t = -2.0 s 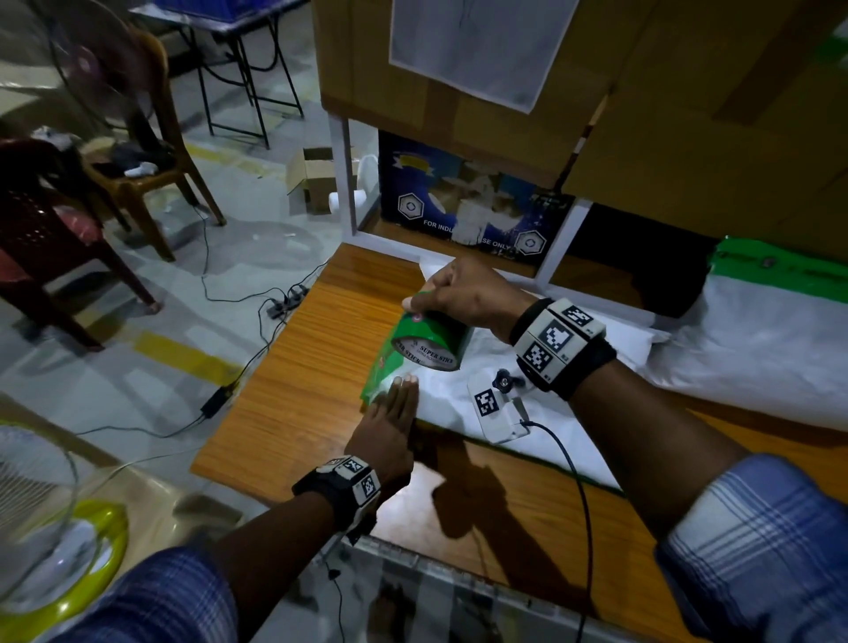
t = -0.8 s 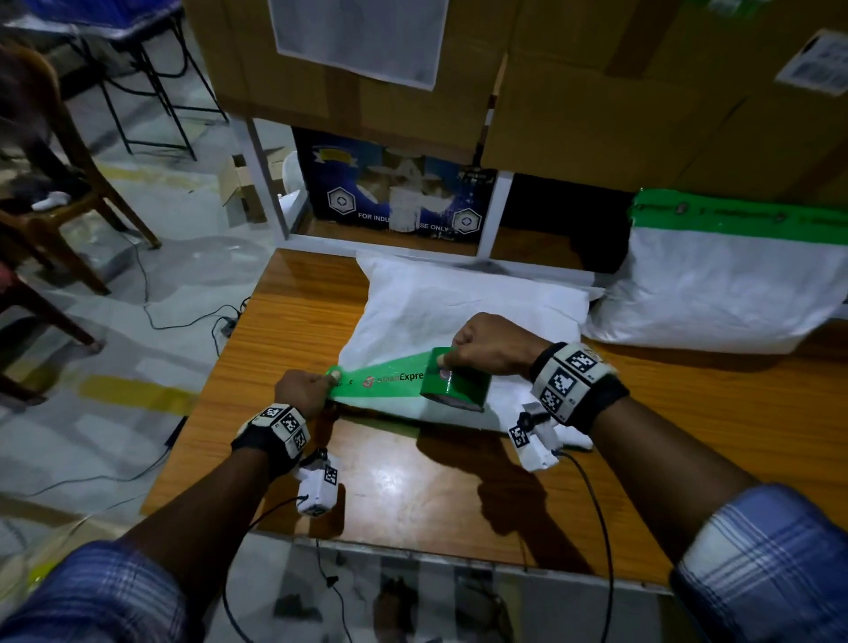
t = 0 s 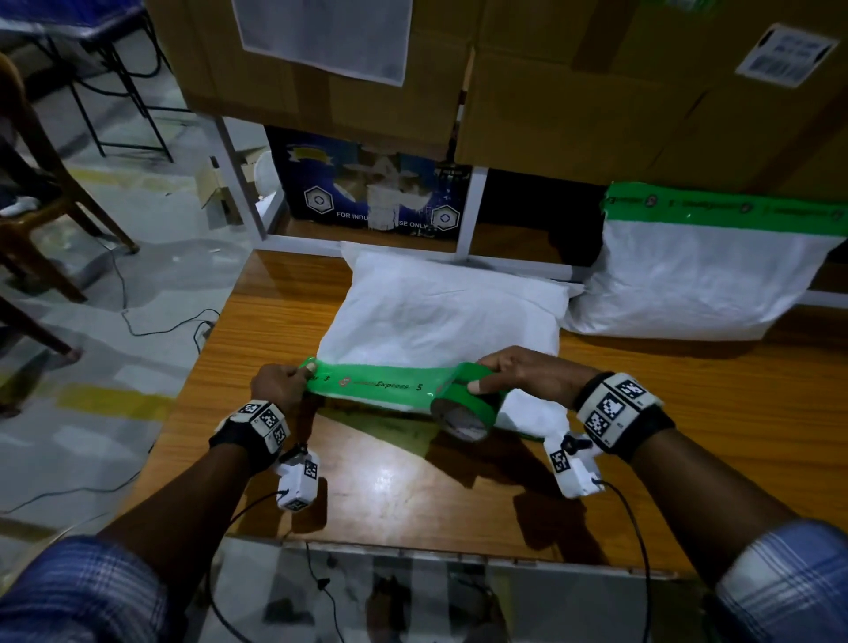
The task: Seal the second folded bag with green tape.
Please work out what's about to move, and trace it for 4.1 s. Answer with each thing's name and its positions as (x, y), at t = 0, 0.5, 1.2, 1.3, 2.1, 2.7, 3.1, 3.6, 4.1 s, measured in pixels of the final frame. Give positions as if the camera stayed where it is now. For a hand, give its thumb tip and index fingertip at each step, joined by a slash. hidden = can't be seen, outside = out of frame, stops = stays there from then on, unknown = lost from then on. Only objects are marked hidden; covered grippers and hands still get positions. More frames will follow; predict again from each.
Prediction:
green tape roll: (466, 403) (551, 418) (622, 434) (626, 441) (596, 434) (587, 430) (606, 434) stops
left hand: (310, 363)/(305, 390) (310, 363)/(306, 386) (310, 365)/(305, 381) (308, 366)/(305, 383) (312, 364)/(306, 382) (379, 384)/(379, 357) (425, 424)/(433, 384) (422, 428)/(427, 385) (365, 416)/(351, 369)
right hand: (467, 389)/(470, 396) (534, 393)/(565, 410) (584, 404)/(627, 439) (604, 392)/(620, 433) (568, 409)/(598, 415) (567, 399)/(599, 404) (422, 424)/(435, 389) (500, 433)/(527, 401) (447, 417)/(474, 383)

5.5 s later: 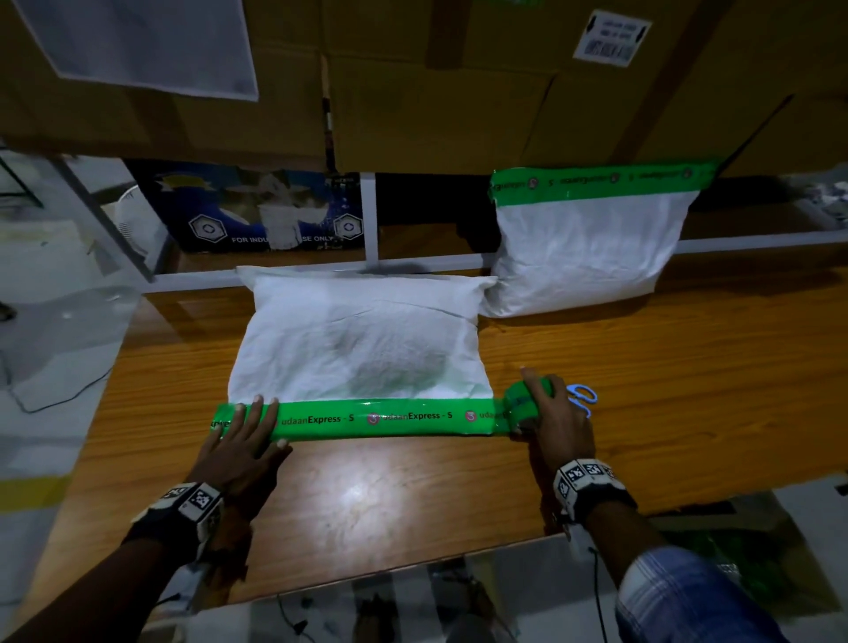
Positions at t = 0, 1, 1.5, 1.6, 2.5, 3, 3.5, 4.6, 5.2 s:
green tape roll: (530, 406) (512, 406) (511, 399) (514, 399) (529, 395) stops
blue-handled scissors: (575, 395) (575, 395) (575, 395) (575, 395) (581, 396) (584, 397) (609, 420) (548, 443) (566, 396)
left hand: (285, 442)/(276, 400) (220, 425)/(216, 436) (218, 450)/(216, 461) (218, 452)/(214, 458) (376, 367)/(386, 351) (507, 401)/(519, 368) (508, 405)/(496, 390) (490, 391)/(497, 393) (505, 406)/(514, 379)
right hand: (538, 430)/(526, 375) (491, 393)/(503, 392) (488, 382)/(495, 381) (488, 395)/(502, 375) (546, 371)/(550, 343) (587, 411)/(592, 401) (608, 430)/(624, 436) (546, 465)/(548, 464) (552, 416)/(571, 398)

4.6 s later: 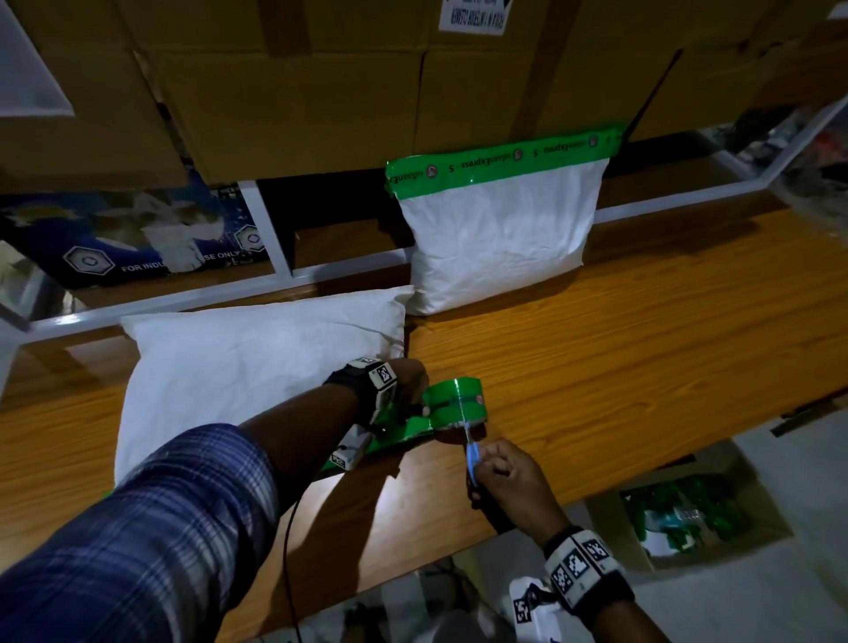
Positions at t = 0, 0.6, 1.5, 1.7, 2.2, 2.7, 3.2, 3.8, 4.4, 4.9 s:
white bag with green tape: (265, 384) (265, 384) (265, 384) (265, 384) (265, 384) (265, 384) (265, 384) (265, 384) (244, 387) (247, 391)
green tape roll: (456, 403) (453, 401) (466, 389) (467, 389) (465, 390) (464, 390) (464, 389) (465, 390) (451, 394) (456, 392)
blue-handled scissors: (472, 448) (487, 395) (499, 387) (478, 455) (458, 444) (454, 449) (450, 434) (442, 417) (463, 455) (461, 460)
left hand: (417, 396)/(423, 398) (430, 412)/(441, 381) (441, 397)/(454, 373) (434, 400)/(451, 373) (430, 405)/(449, 378) (431, 404)/(450, 377) (431, 408)/(452, 379) (422, 410)/(449, 375) (408, 418)/(437, 372) (407, 422)/(440, 365)
right hand: (476, 469)/(477, 467) (480, 414)/(496, 394) (494, 399)/(509, 393) (471, 448)/(484, 482) (453, 431)/(463, 478) (450, 438)/(461, 489) (442, 433)/(456, 462) (431, 417)/(440, 441) (475, 460)/(477, 464) (465, 406)/(482, 359)

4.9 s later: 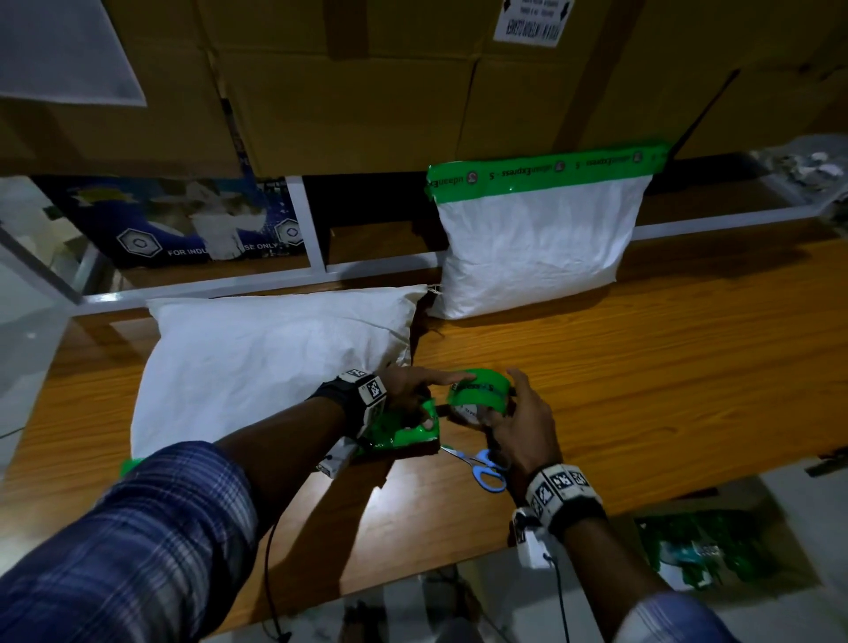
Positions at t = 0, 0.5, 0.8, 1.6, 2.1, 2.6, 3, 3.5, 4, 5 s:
green tape roll: (480, 398) (530, 398) (509, 406) stops
left hand: (429, 423)/(465, 369) (427, 423)/(457, 365) (428, 422)/(454, 375) (329, 411)/(332, 383) (305, 465)/(295, 418) (297, 445)/(303, 411) (280, 451)/(278, 404) (269, 455)/(264, 415) (234, 462)/(237, 422) (231, 478)/(239, 431)
right hand: (487, 413)/(508, 367) (535, 394)/(548, 394) (446, 398)/(447, 388) (442, 414)/(449, 394) (317, 458)/(325, 415) (300, 440)/(303, 403) (378, 411)/(396, 375) (270, 456)/(267, 415) (378, 425)/(387, 387) (400, 416)/(406, 383)

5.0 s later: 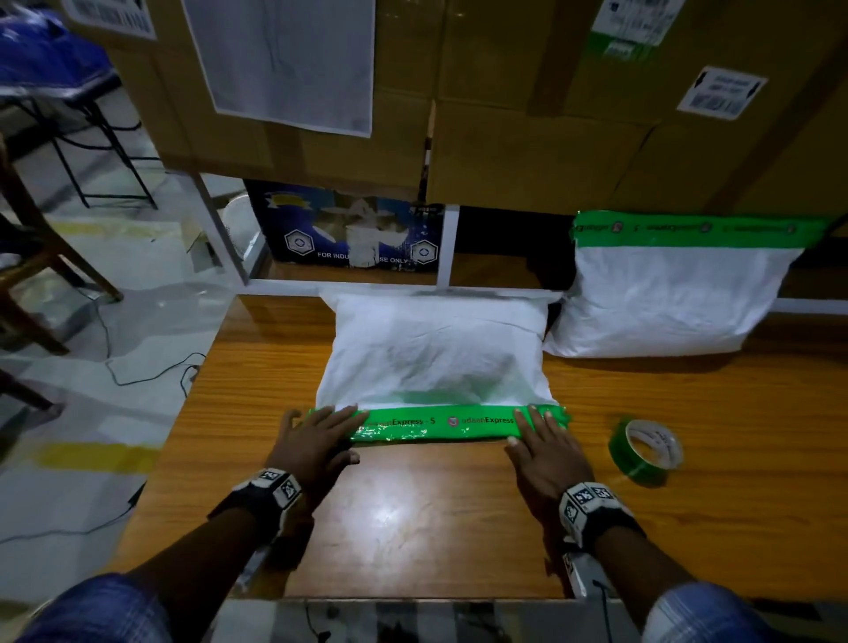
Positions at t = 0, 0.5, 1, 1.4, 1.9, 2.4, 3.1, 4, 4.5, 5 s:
white bag with green tape: (435, 363) (430, 345) (402, 380) (416, 390) (438, 284) (430, 366) (430, 369) (430, 352) (442, 312) (452, 292)
left hand: (355, 460)/(365, 419) (346, 402)/(366, 384) (401, 350)/(451, 317) (412, 238)/(428, 234) (356, 213)/(368, 196) (369, 449)/(381, 406) (393, 446)/(401, 409) (340, 390)/(357, 378) (339, 246)/(346, 236) (356, 220)/(365, 213)
right hand: (511, 438)/(517, 408) (484, 379)/(479, 395) (475, 336)/(475, 302) (447, 310)/(444, 275) (539, 283)/(525, 253) (504, 468)/(491, 421) (466, 448)/(469, 414) (531, 427)/(520, 407) (569, 271)/(561, 257) (544, 236)/(553, 222)

